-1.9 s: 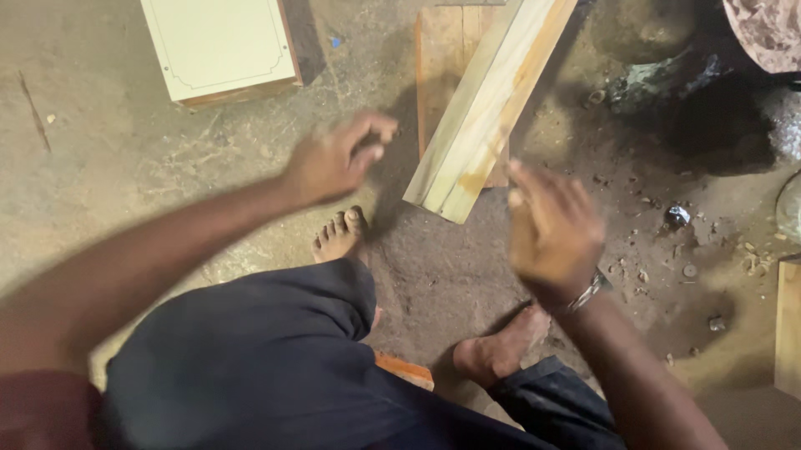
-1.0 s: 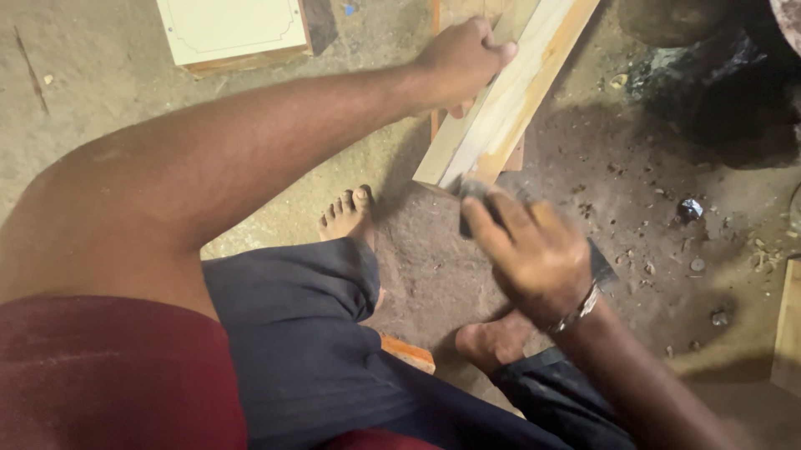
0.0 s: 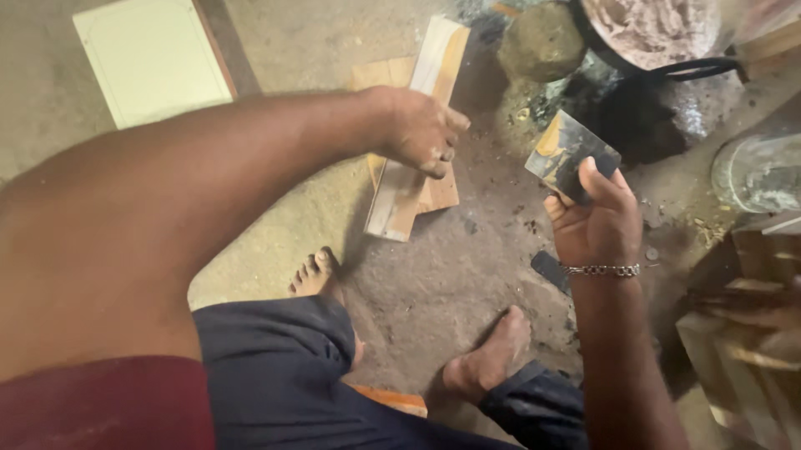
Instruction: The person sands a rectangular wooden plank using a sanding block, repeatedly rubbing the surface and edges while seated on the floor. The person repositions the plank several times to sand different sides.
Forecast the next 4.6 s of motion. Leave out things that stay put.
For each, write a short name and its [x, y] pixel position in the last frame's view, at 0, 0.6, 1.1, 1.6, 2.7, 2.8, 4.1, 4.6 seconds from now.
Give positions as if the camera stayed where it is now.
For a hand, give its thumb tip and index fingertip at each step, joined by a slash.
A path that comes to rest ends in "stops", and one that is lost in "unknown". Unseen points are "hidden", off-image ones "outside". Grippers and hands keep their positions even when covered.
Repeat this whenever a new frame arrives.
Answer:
pale wooden box with putty patches: [417, 129] [410, 105] [406, 66] [414, 54] [386, 94] [386, 95] [394, 97] [401, 92]
flat metal putty scraper with black grip: [572, 156] [609, 76] [607, 19] hidden outside outside [475, 69] [518, 57]
left hand: [410, 149]/[426, 165] [407, 144]/[404, 93] [419, 110]/[395, 61] [447, 119]/[408, 45] [347, 206]/[307, 132] [351, 206]/[319, 141] [353, 201]/[329, 151] [373, 201]/[348, 158]
right hand: [584, 159]/[581, 145] [624, 91]/[628, 81] [605, 50]/[600, 37] [639, 35]/[626, 29] outside outside [484, 87]/[482, 73] [522, 65]/[530, 56]

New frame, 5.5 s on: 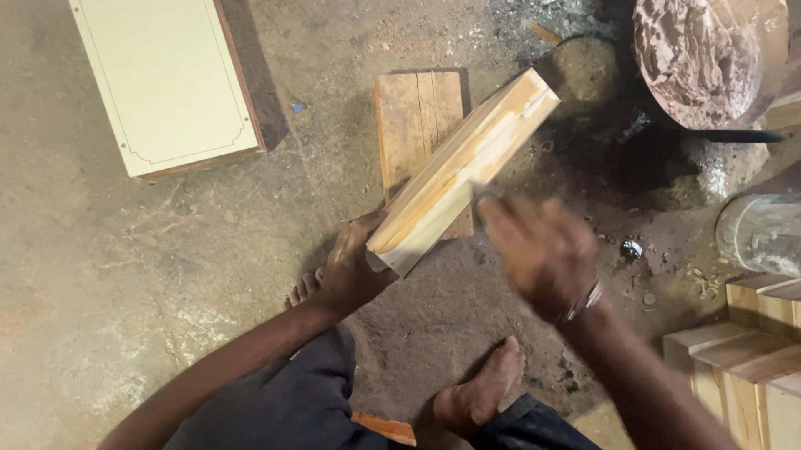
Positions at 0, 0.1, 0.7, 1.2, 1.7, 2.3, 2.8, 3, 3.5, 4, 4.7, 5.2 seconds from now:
pale wooden box with putty patches: [463, 171] [460, 174] [462, 169] [464, 166] [474, 163] [478, 156] [485, 156] [480, 159] [476, 160] [484, 159] [477, 156] [484, 158]
flat metal putty scraper with black grip: [483, 200] [460, 228] [467, 228] [481, 192] [498, 212] [491, 200] [452, 276] [437, 274] [456, 228] [444, 289] [430, 257] [517, 262]
left hand: [403, 265]/[380, 217] [403, 264]/[380, 219] [401, 262]/[378, 218] [398, 266]/[379, 219] [406, 266]/[387, 216] [386, 255]/[381, 222] [381, 243]/[381, 227] [381, 244]/[380, 229] [380, 244]/[380, 230] [382, 243]/[380, 230] [378, 247]/[380, 226] [405, 263]/[395, 219]
right hand: [504, 210]/[492, 197] [495, 230]/[482, 220] [462, 246]/[463, 232] [495, 209]/[487, 188] [506, 256]/[498, 239] [512, 223]/[495, 204] [463, 297]/[451, 284] [438, 294]/[426, 282] [469, 245]/[463, 230] [446, 308]/[435, 298] [431, 257]/[437, 247] [527, 275]/[524, 266]

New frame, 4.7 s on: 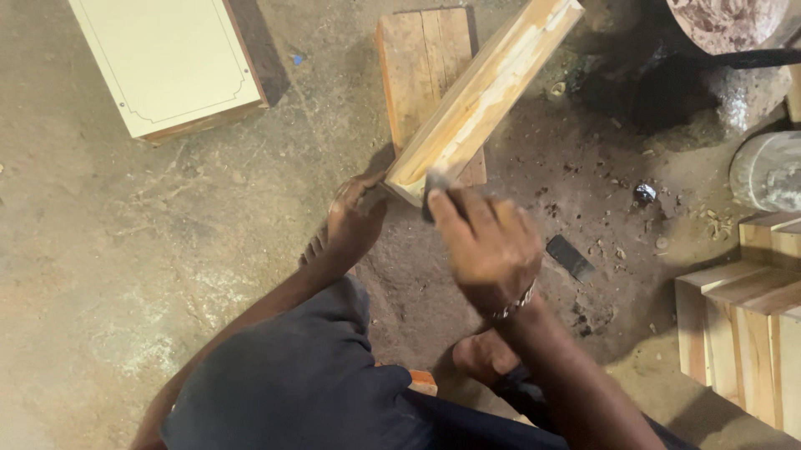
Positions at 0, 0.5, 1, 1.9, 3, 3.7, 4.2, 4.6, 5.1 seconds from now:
pale wooden box with putty patches: [483, 98] [491, 97] [507, 104] [531, 153] [492, 133] [495, 124] [494, 125] [489, 124] [487, 121]
flat metal putty scraper with black grip: [436, 194] [527, 200] [730, 188] outside [608, 33] [653, 92] [673, 41] [588, 116] [687, 94]
left hand: [381, 199]/[383, 177] [410, 214]/[398, 167] [413, 177]/[405, 108] [507, 128]/[574, 102] outside outside outside outside outside
right hand: [437, 193]/[442, 183] [538, 212]/[534, 204] [735, 216]/[747, 190] outside [625, 67]/[620, 31] [637, 117]/[649, 109] [735, 45]/[728, 29] [663, 120]/[614, 117] [692, 134]/[694, 92]

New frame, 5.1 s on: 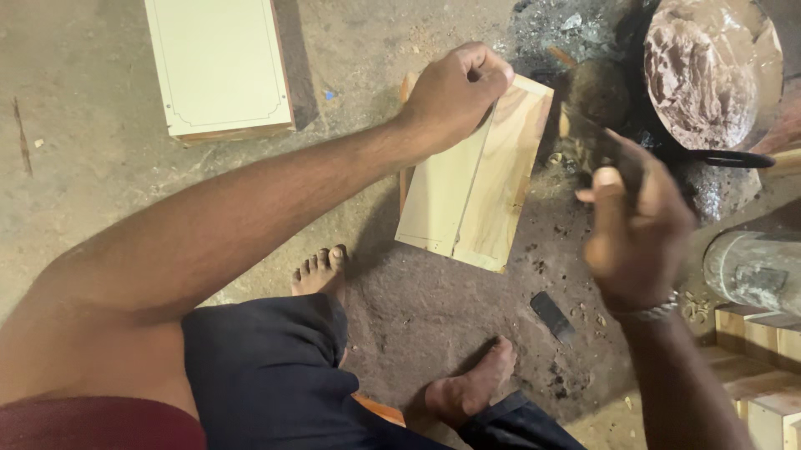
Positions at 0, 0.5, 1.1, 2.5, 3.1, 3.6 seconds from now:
flat metal putty scraper with black grip: [598, 148] [551, 188] [519, 262] [587, 235] [514, 236] [614, 227]
right hand: [605, 174]/[604, 147] [590, 211]/[562, 207] [536, 271]/[535, 261] [598, 254]/[590, 252] [533, 267]/[518, 240] [621, 249]/[614, 232]

